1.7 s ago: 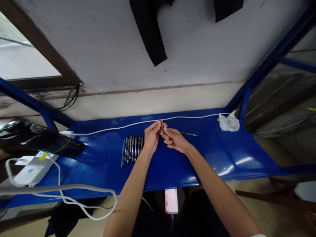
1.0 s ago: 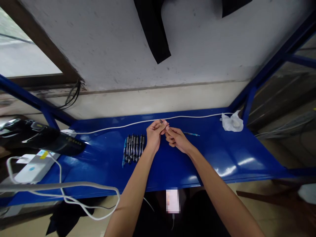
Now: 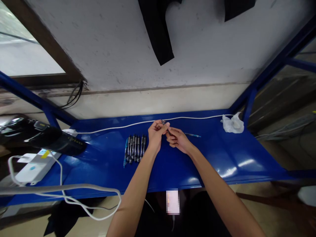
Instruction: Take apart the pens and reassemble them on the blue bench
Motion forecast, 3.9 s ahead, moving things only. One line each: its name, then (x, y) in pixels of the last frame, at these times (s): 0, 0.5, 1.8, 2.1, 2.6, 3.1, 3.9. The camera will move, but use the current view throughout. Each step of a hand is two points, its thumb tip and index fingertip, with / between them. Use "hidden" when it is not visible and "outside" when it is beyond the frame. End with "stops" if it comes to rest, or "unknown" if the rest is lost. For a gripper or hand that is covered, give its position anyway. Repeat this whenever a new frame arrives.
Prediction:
black gel pen: (165, 126) (165, 127) (156, 118) (164, 122) (151, 121) (158, 121) (157, 118)
left hand: (169, 123)/(166, 123) (170, 124)/(165, 126) (156, 119)/(155, 118) (169, 124)/(167, 120) (151, 119)/(147, 116) (162, 121)/(158, 116) (158, 120)/(161, 124)
right hand: (168, 128)/(167, 134) (168, 128)/(166, 134) (166, 130)/(165, 132) (169, 127)/(169, 131) (166, 130)/(168, 132) (165, 130)/(168, 134) (174, 202)/(167, 200)

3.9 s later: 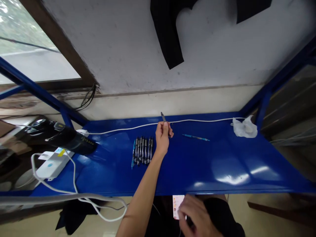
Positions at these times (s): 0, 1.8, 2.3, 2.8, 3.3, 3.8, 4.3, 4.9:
black gel pen: (164, 120) (170, 122) (171, 122) (168, 122) (166, 123) (169, 123) (170, 126) (171, 127)
left hand: (166, 123)/(169, 127) (170, 124)/(174, 128) (172, 124)/(174, 127) (169, 123)/(172, 125) (170, 123)/(168, 125) (173, 124)/(174, 122) (173, 126)/(176, 127) (172, 126)/(172, 123)

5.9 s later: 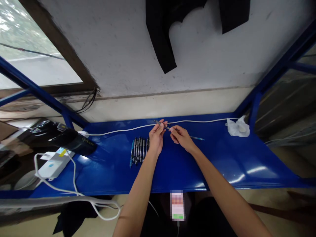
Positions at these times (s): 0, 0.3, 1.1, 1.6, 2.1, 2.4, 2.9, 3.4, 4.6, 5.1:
black gel pen: (164, 126) (164, 126) (164, 126) (164, 126) (165, 126) (168, 134) (187, 132) stops
left hand: (164, 124)/(163, 120) (165, 124)/(164, 120) (165, 124)/(165, 120) (163, 123)/(162, 122) (165, 129)/(161, 124) (182, 210)/(183, 208) (176, 218)/(173, 197) (174, 213)/(172, 200) (176, 192)/(174, 188) (176, 192)/(173, 189)
right hand: (170, 129)/(170, 132) (173, 126)/(171, 133) (172, 129)/(170, 135) (169, 131)/(169, 133) (172, 129)/(169, 133) (174, 127)/(173, 130) (192, 116)/(191, 128) (197, 119)/(197, 130) stops

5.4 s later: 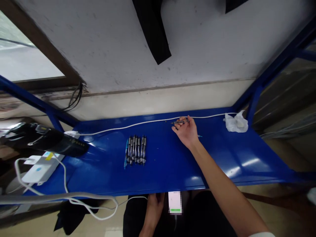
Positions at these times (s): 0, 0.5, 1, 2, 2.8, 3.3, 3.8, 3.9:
black gel pen: (180, 122) (158, 141) (152, 147) stops
light blue pen: (199, 136) (199, 136) (199, 136) (173, 163) (165, 163) (163, 169) (164, 171) (163, 172)
left hand: (164, 190)/(163, 185) (158, 205)/(161, 202) (150, 219)/(154, 212) (169, 158)/(173, 157) (164, 157)/(164, 156) (162, 161)/(170, 158) (166, 164)/(168, 159) (166, 165)/(168, 160)
right hand: (187, 113)/(184, 122) (152, 156)/(152, 141) (183, 136)/(185, 130) (179, 167)/(176, 174) (172, 168)/(172, 171) (172, 167)/(179, 184) (172, 166)/(176, 182) (172, 166)/(176, 182)

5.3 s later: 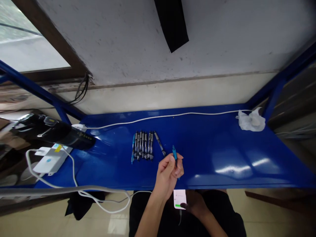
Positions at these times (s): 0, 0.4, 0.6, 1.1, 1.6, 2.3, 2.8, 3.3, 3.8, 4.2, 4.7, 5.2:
light blue pen: (175, 156) (176, 157) (173, 156) (175, 156) (184, 164) (177, 158) (179, 161) (178, 159) (178, 163) (178, 160) (165, 158) (162, 156)
left hand: (174, 156)/(182, 158) (177, 158)/(182, 159) (171, 153)/(181, 154) (175, 157)/(180, 159) (188, 165)/(190, 165) (181, 158)/(178, 157) (181, 161)/(175, 150) (173, 158)/(174, 148) (171, 158)/(168, 151) (173, 158)/(171, 153) (156, 156)/(156, 153) (153, 156)/(152, 151)

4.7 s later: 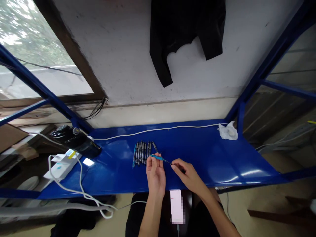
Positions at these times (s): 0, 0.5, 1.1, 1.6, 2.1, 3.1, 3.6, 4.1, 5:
light blue pen: (161, 159) (159, 158) (169, 159) (157, 158) (169, 159) (171, 159) (165, 158) stops
left hand: (154, 157)/(153, 156) (152, 158)/(151, 156) (172, 160)/(167, 153) (159, 157)/(153, 153) (173, 160)/(169, 154) (174, 161)/(175, 157) (166, 157)/(170, 156) (167, 157)/(174, 155) (168, 158)/(170, 161)
right hand: (173, 165)/(172, 168) (173, 165)/(171, 168) (174, 164)/(173, 165) (175, 164)/(175, 164) (174, 165)/(177, 165) (176, 163)/(177, 163) (181, 164)/(180, 161) (177, 217)/(178, 210) (178, 218)/(174, 207)

